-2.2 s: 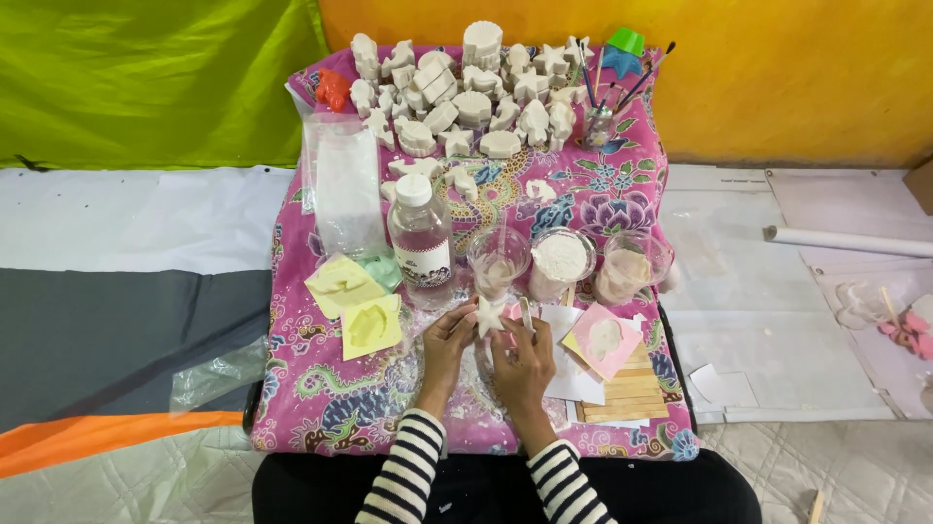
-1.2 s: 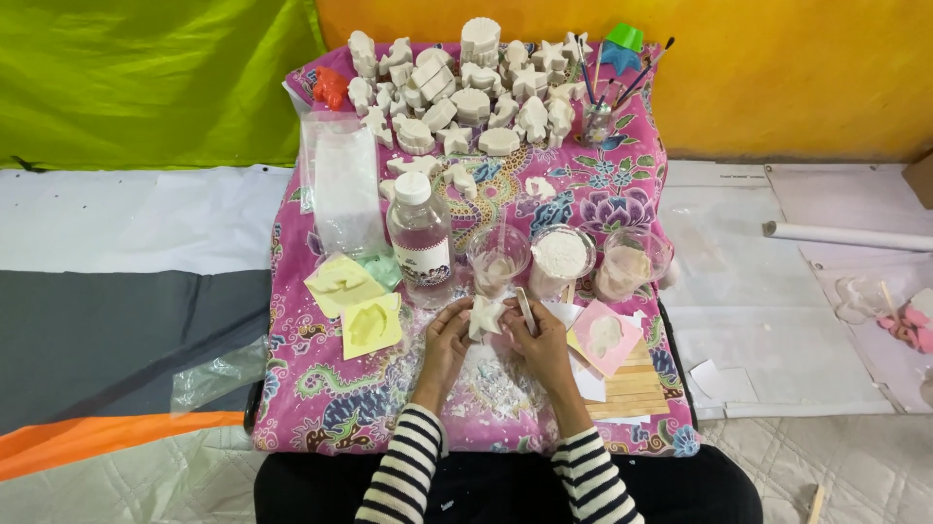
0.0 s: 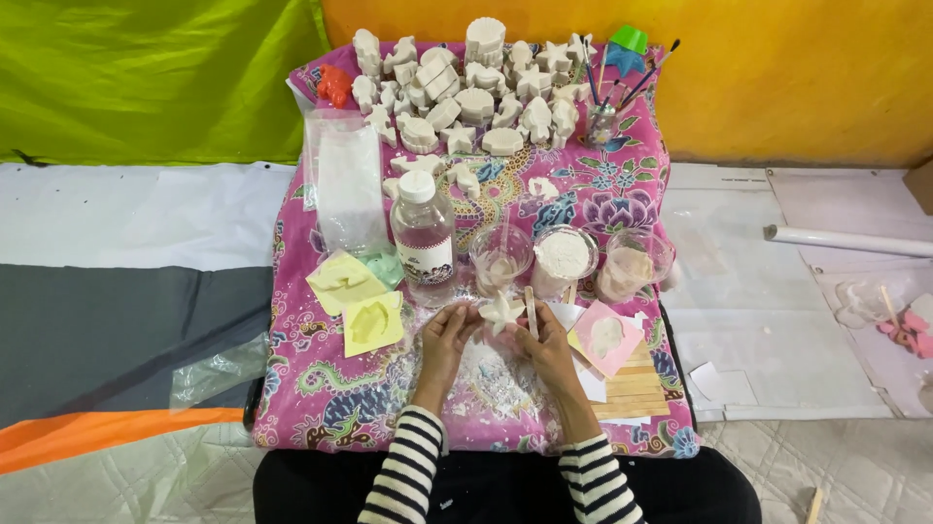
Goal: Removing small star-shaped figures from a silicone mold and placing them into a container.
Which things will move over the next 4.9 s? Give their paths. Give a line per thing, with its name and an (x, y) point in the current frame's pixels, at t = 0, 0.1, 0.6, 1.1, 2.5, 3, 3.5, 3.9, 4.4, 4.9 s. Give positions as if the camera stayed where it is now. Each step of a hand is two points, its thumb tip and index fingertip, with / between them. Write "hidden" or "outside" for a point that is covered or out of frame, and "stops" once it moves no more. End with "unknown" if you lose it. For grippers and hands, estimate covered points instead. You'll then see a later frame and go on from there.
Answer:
wooden craft stick: (531, 311) (534, 310) (541, 309) (544, 306) (522, 301) (513, 303) (523, 300) stops
left hand: (461, 309)/(468, 305) (467, 313)/(472, 317) (498, 315)/(500, 307) (468, 317)/(469, 308) (505, 331)/(494, 308) (507, 331)/(497, 309) (506, 330)/(496, 309) (508, 329)/(498, 307) (510, 328)/(501, 306) (490, 334)/(497, 314)
right hand: (513, 327)/(520, 301) (513, 325)/(521, 301) (508, 327)/(523, 303) (515, 322)/(528, 297) (529, 317)/(522, 307) (524, 324)/(516, 308) (529, 319)/(521, 299) (538, 317)/(529, 307) stops

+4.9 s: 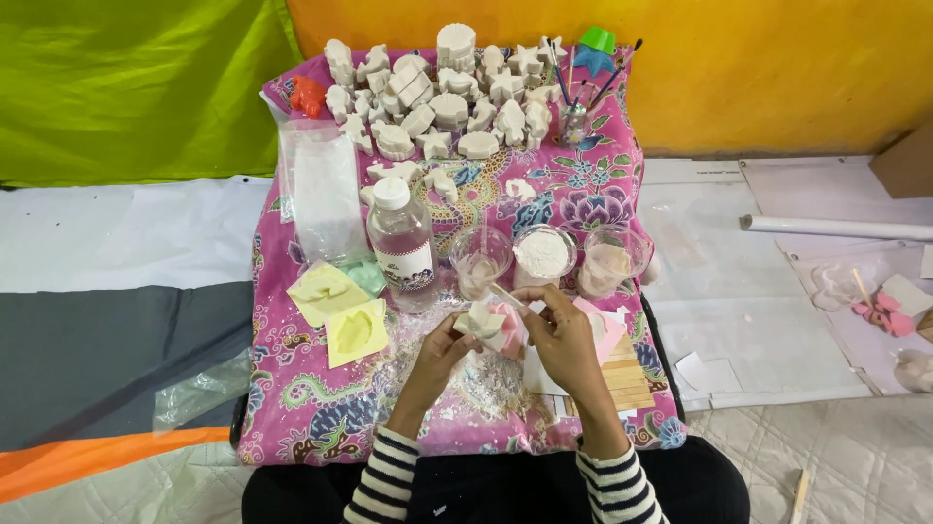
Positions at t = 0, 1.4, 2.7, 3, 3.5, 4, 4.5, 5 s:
white plaster starfish figure: (481, 323) (481, 319) (498, 314) (502, 315) (507, 277) (502, 165) (498, 156) (496, 167)
wooden craft stick: (509, 297) (516, 306) (546, 307) (548, 306) (554, 278) (544, 144) (525, 131) (519, 142)
left hand: (473, 337)/(480, 316) (475, 335)/(479, 313) (486, 341)/(470, 303) (482, 326)/(482, 311) (498, 294)/(488, 276) (498, 166)/(479, 160) (499, 158)/(488, 160) (490, 172)/(487, 166)
right hand: (523, 313)/(511, 295) (521, 320)/(511, 309) (520, 317)/(519, 307) (521, 316)/(521, 306) (525, 287)/(528, 268) (517, 163)/(519, 146) (513, 148)/(509, 137) (509, 160)/(509, 154)

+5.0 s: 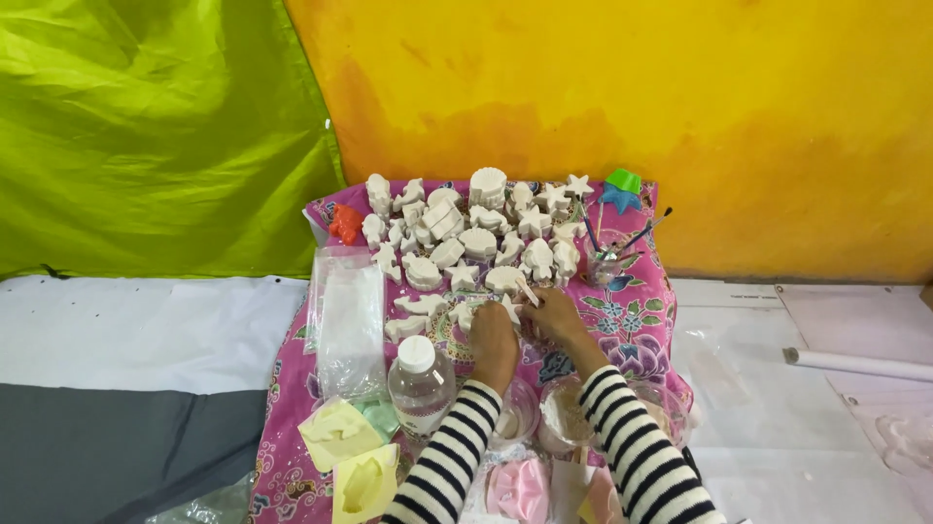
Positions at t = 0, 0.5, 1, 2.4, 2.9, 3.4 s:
white plaster starfish figure: (507, 307) (498, 305) (485, 317) stops
wooden craft stick: (529, 294) (571, 292) (556, 440) (515, 500) (515, 494) (515, 510)
pink silicone star mold: (516, 488) (516, 488) (516, 488) (494, 488) (492, 482) (492, 478)
left hand: (501, 324)/(497, 318) (511, 313)/(506, 334) (452, 469)/(449, 471) outside (478, 512)/(471, 501) (475, 514)/(474, 494)
right hand: (519, 312)/(519, 304) (576, 308)/(569, 303) (559, 458)/(554, 441) outside (501, 512)/(512, 508) (491, 517)/(508, 520)

